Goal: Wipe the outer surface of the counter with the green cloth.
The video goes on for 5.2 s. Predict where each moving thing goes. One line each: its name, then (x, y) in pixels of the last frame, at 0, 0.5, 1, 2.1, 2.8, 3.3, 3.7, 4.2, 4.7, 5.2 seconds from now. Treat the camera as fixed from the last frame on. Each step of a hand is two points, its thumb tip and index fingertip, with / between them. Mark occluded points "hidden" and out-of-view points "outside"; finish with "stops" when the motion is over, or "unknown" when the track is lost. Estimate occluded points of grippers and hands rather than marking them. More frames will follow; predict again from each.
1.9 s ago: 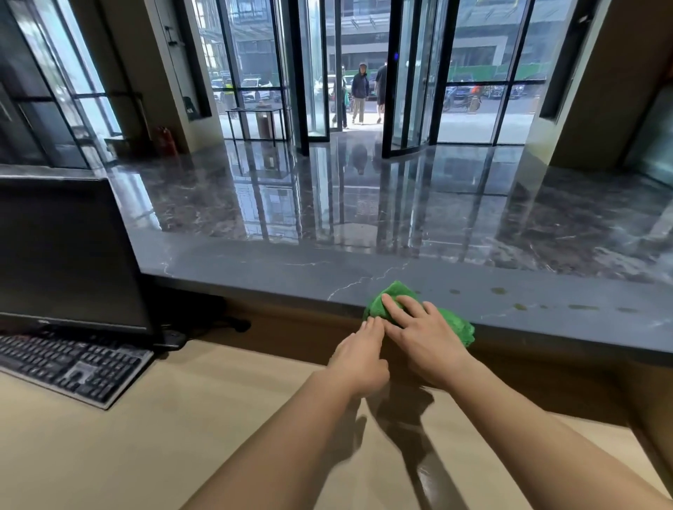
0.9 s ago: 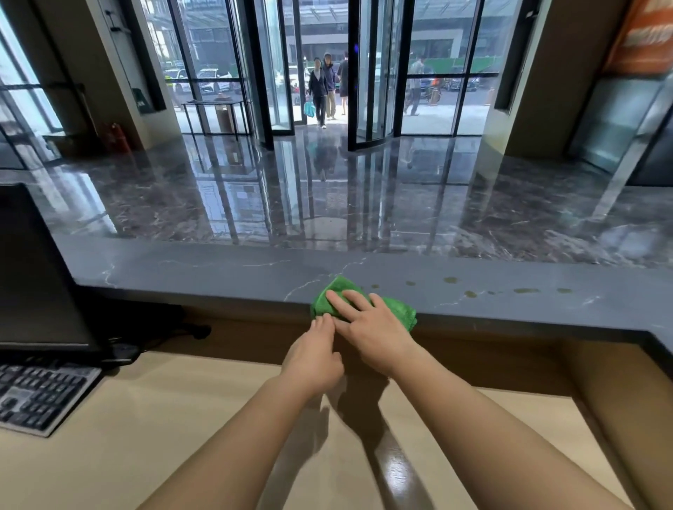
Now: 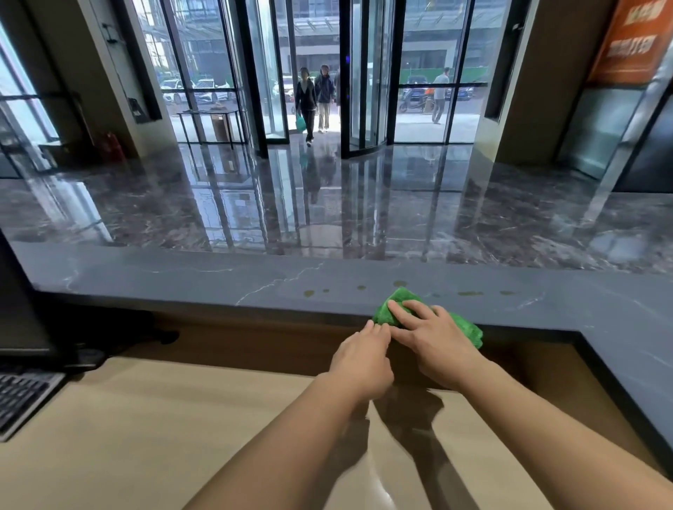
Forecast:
green cloth: (425, 312) (291, 293) (407, 295) (346, 276) (377, 269) (303, 285) (455, 303) (509, 309) (497, 291) (445, 285)
left hand: (384, 349)/(386, 317) (239, 314)/(242, 280) (236, 309)/(255, 290) (234, 294)/(248, 282) (229, 303)/(245, 279) (259, 295)/(265, 283) (361, 300)/(370, 289) (370, 306)/(390, 287) (370, 300)/(381, 300) (372, 301)/(382, 300)
right hand: (413, 344)/(377, 317) (276, 306)/(262, 289) (396, 298)/(389, 283) (328, 274)/(330, 269) (367, 271)/(366, 258) (287, 293)/(278, 272) (444, 302)/(430, 282) (480, 302)/(489, 291) (488, 290)/(480, 275) (425, 286)/(424, 272)

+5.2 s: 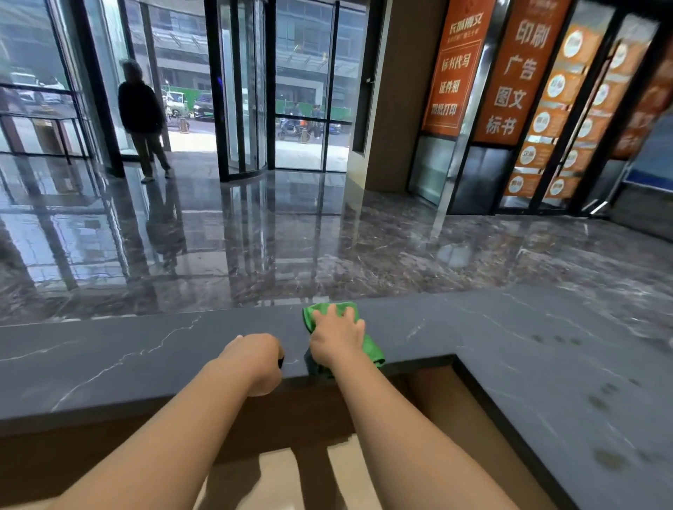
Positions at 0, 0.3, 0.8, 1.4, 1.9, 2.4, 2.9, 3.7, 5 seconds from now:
green cloth: (340, 327) (335, 324) (326, 330) (410, 305) (374, 358) (430, 355) (298, 378) (251, 385) (491, 313)
left hand: (263, 364)/(276, 357) (264, 363)/(272, 368) (259, 371)/(274, 363) (267, 365)/(274, 373) (269, 377)/(279, 367) (287, 385)/(319, 345) (199, 407)/(239, 350) (150, 426)/(188, 367) (417, 389)/(439, 340)
right hand: (320, 332)/(318, 316) (335, 326)/(317, 307) (304, 336)/(300, 316) (403, 310)/(395, 294) (345, 372)/(366, 332) (414, 368)/(442, 339) (268, 396)/(317, 361) (211, 406)/(263, 366) (502, 330)/(483, 320)

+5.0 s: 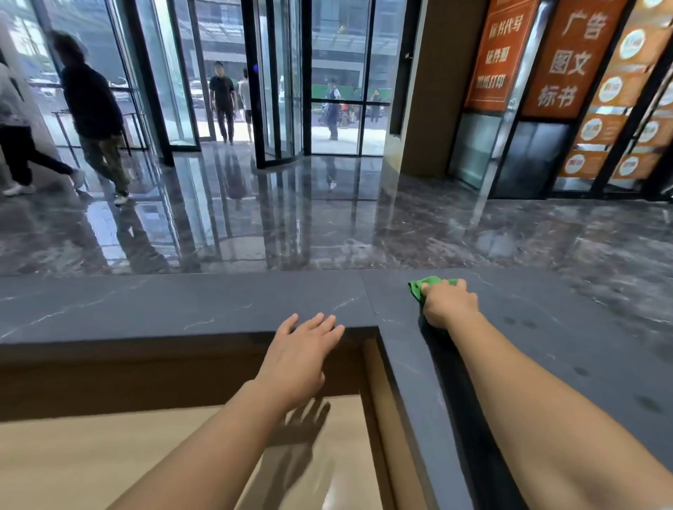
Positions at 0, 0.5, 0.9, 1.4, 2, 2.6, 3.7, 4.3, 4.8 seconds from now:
green cloth: (433, 289) (363, 303) (450, 279) (383, 284) (456, 274) (475, 272) (532, 289) (502, 316) (577, 306)
left hand: (315, 355)/(348, 309) (348, 365)/(374, 316) (370, 355)/(395, 311) (401, 357)/(410, 318) (418, 339)/(403, 340) (459, 333)/(451, 339) (468, 342)/(448, 332) (471, 343)/(449, 331) (472, 341)/(451, 325)
right hand: (440, 306)/(427, 297) (367, 321)/(340, 295) (464, 291)/(441, 273) (386, 295)/(359, 281) (463, 285)/(437, 268) (489, 288)/(460, 263) (548, 303)/(514, 278) (499, 326)/(469, 301) (584, 319)/(553, 290)

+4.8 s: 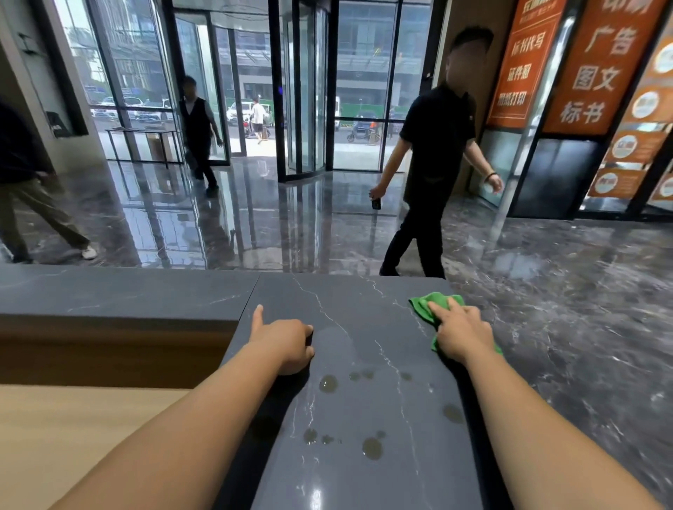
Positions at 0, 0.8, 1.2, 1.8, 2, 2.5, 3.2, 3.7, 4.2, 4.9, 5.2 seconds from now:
green cloth: (447, 315) (375, 346) (472, 344) (361, 368) (458, 375) (405, 398) (520, 419) (377, 454) (551, 490) outside outside
left hand: (312, 339)/(310, 324) (338, 452)/(314, 371) (340, 458)/(312, 371) (344, 458)/(307, 383) (342, 455)/(311, 375) (307, 487)/(278, 400) (317, 481)/(266, 469) outside outside outside outside
right hand: (448, 328)/(430, 299) (378, 359)/(355, 328) (461, 353)/(451, 329) (361, 383)/(344, 351) (456, 390)/(438, 353) (382, 406)/(375, 373) (520, 440)/(502, 390) (352, 478)/(345, 421) outside/(527, 449) outside/(378, 488) outside

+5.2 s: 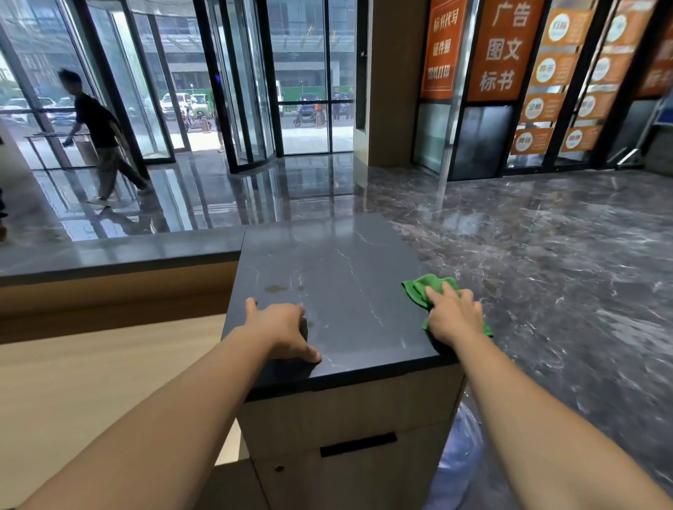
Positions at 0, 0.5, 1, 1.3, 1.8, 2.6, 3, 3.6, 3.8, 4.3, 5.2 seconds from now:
green cloth: (442, 298) (357, 323) (444, 312) (413, 322) (402, 310) (353, 263) (320, 246) (248, 243) (275, 244) (295, 242) (313, 243)
left hand: (325, 349)/(302, 323) (313, 352)/(287, 335) (313, 352)/(290, 345) (315, 353)/(290, 346) (316, 354)/(291, 336) (260, 275)/(249, 257) (241, 251)/(248, 260) (234, 235)/(246, 248) (227, 235)/(237, 244) (222, 244)/(229, 256) (217, 245)/(223, 266)
right hand: (440, 310)/(428, 285) (345, 338)/(337, 308) (447, 325)/(430, 298) (396, 331)/(393, 306) (403, 320)/(391, 300) (345, 271)/(343, 265) (315, 251)/(311, 241) (258, 260)/(239, 249) (289, 253)/(269, 241) (291, 249)/(284, 237) (321, 252)/(309, 237)

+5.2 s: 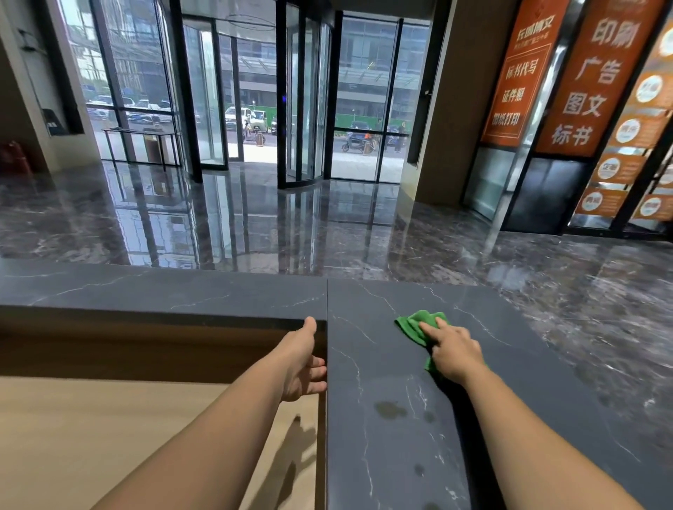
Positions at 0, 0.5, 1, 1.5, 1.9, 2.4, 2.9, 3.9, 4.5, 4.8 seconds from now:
green cloth: (428, 331) (345, 352) (428, 352) (370, 376) (357, 379) (460, 381) (340, 420) (381, 438) (446, 443) (485, 446)
left hand: (313, 323)/(309, 345) (304, 331)/(319, 351) (312, 340)/(311, 366) (302, 355)/(310, 384) (296, 359)/(312, 397) (298, 371)/(304, 401) (288, 385)/(325, 441) (296, 396)/(303, 428) (287, 418)/(299, 458) (281, 448)/(329, 506)
right hand: (441, 349)/(421, 320) (319, 369)/(316, 340) (440, 370)/(416, 337) (350, 386)/(346, 354) (365, 397)/(342, 361) (456, 396)/(439, 366) (313, 451)/(306, 412) (357, 454)/(355, 407) (456, 465)/(429, 417) (484, 471)/(460, 417)

